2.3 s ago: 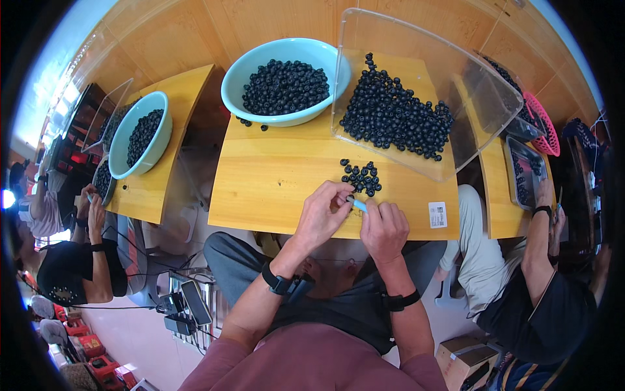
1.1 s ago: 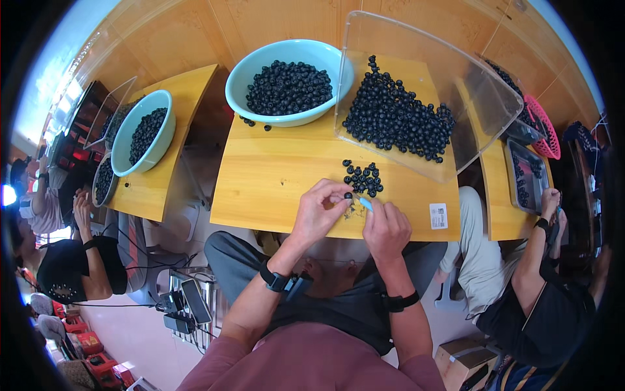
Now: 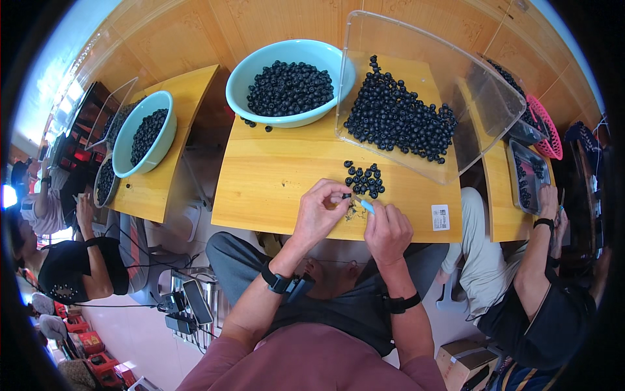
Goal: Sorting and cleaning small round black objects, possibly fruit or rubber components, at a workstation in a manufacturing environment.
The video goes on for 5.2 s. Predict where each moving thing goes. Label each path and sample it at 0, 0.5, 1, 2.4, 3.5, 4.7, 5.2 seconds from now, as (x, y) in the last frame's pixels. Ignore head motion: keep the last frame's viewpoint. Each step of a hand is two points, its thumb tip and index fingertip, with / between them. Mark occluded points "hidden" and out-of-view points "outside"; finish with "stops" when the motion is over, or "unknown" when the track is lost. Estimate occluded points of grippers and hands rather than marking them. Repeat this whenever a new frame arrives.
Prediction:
left hand: (348, 200)/(348, 190) (352, 204)/(351, 192) (349, 203)/(343, 188) (351, 206)/(349, 192) (309, 123)/(308, 106) (353, 198)/(349, 189) (353, 203)/(352, 191)

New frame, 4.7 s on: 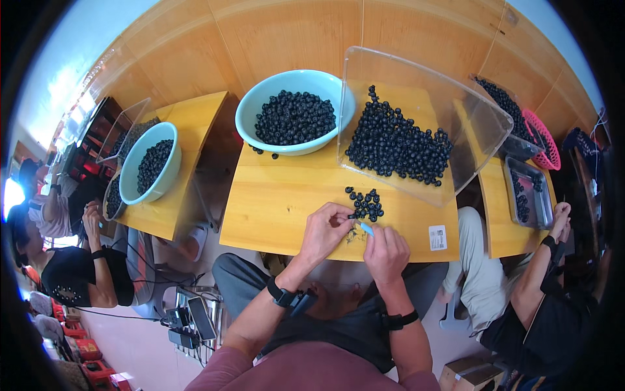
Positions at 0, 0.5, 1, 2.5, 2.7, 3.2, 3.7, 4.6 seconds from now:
left hand: (353, 222)/(350, 214) (354, 226)/(352, 215) (352, 227)/(347, 215) (350, 225)/(351, 214) (353, 228)/(354, 217) (353, 229)/(351, 218) (349, 221)/(347, 212) (344, 195)/(346, 186)

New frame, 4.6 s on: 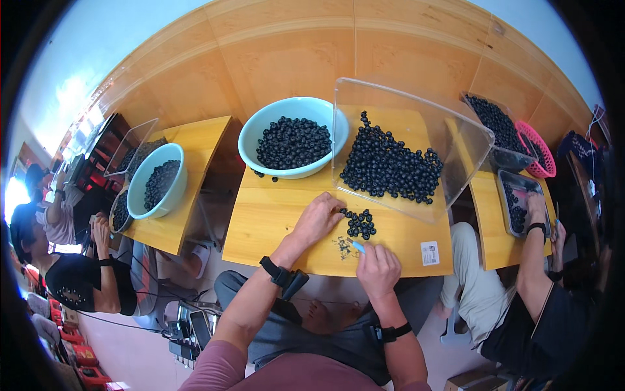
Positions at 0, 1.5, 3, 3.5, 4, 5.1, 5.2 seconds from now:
small round black piece: (344, 211) (350, 240) stops
left hand: (340, 215)/(342, 207) (350, 245)/(352, 231) (349, 246)/(349, 238) stops

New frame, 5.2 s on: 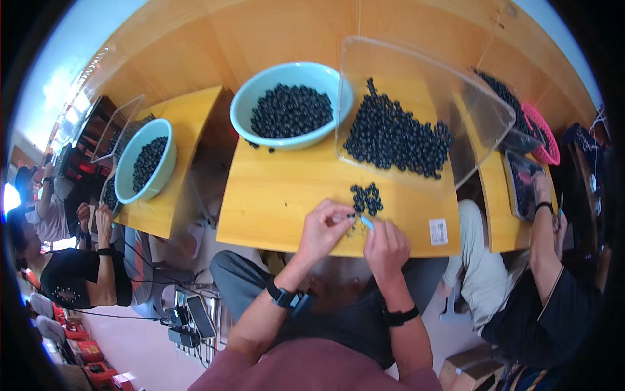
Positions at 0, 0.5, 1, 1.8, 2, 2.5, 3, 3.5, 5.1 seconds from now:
small round black piece: hidden hidden (354, 190) (346, 211) (353, 218) (355, 220) (352, 218) (351, 220) hidden
left hand: (352, 221)/(350, 213) (311, 146)/(314, 124) (354, 196)/(351, 186) (347, 216)/(350, 205) (352, 222)/(356, 208) (355, 225)/(356, 208) (353, 223)/(350, 205) (352, 223)/(353, 216) (352, 224)/(351, 211)

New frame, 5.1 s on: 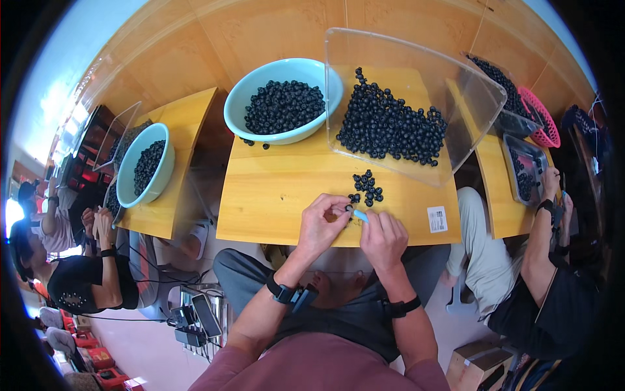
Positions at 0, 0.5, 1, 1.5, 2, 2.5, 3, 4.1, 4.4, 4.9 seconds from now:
small knife with light blue handle: (360, 215) (360, 215) (361, 211) (364, 217) (380, 189) (353, 175) (381, 179) (390, 173) stops
left hand: (348, 214)/(347, 201) (348, 215)/(344, 201) (347, 211)/(344, 198) (297, 136)/(294, 118) (306, 197)/(303, 189) (315, 202)/(312, 195) (321, 209)/(319, 203) (344, 211)/(336, 200) (341, 211)/(336, 202) (332, 207)/(326, 199)
right hand: (368, 219)/(370, 214) (368, 220)/(370, 215) (367, 216)/(369, 211) (370, 222)/(373, 217) (376, 194)/(383, 198) (349, 185)/(350, 188) (376, 185)/(371, 177) (382, 177)/(375, 183) (383, 177)/(376, 185) (380, 180)/(375, 189)

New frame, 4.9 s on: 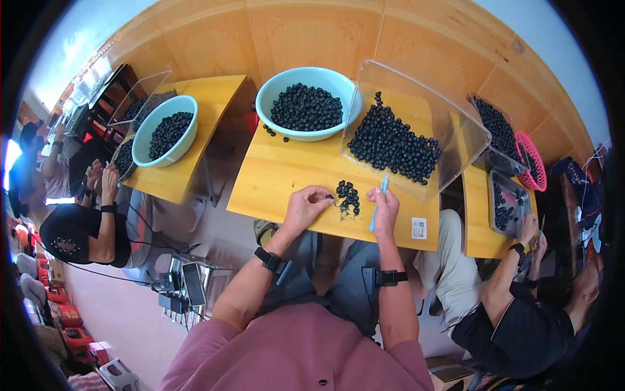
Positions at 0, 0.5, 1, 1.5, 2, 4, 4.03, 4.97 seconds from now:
small knife with light blue handle: (384, 186) (370, 202) (354, 211) (352, 211) (357, 209) (363, 204) stops
small round black piece: (330, 197) (339, 198) (343, 205) (343, 206) (343, 206) hidden hidden hidden
left hand: (332, 202)/(328, 195) (339, 203)/(340, 195) (344, 210)/(344, 198) (344, 210)/(343, 198) (342, 211)/(340, 197) outside outside (473, 328)/(442, 327)
right hand: (376, 187)/(370, 195) (369, 204)/(371, 202) (358, 215)/(362, 213) (357, 214)/(360, 214) (359, 214)/(363, 210) (364, 209)/(367, 209) stops

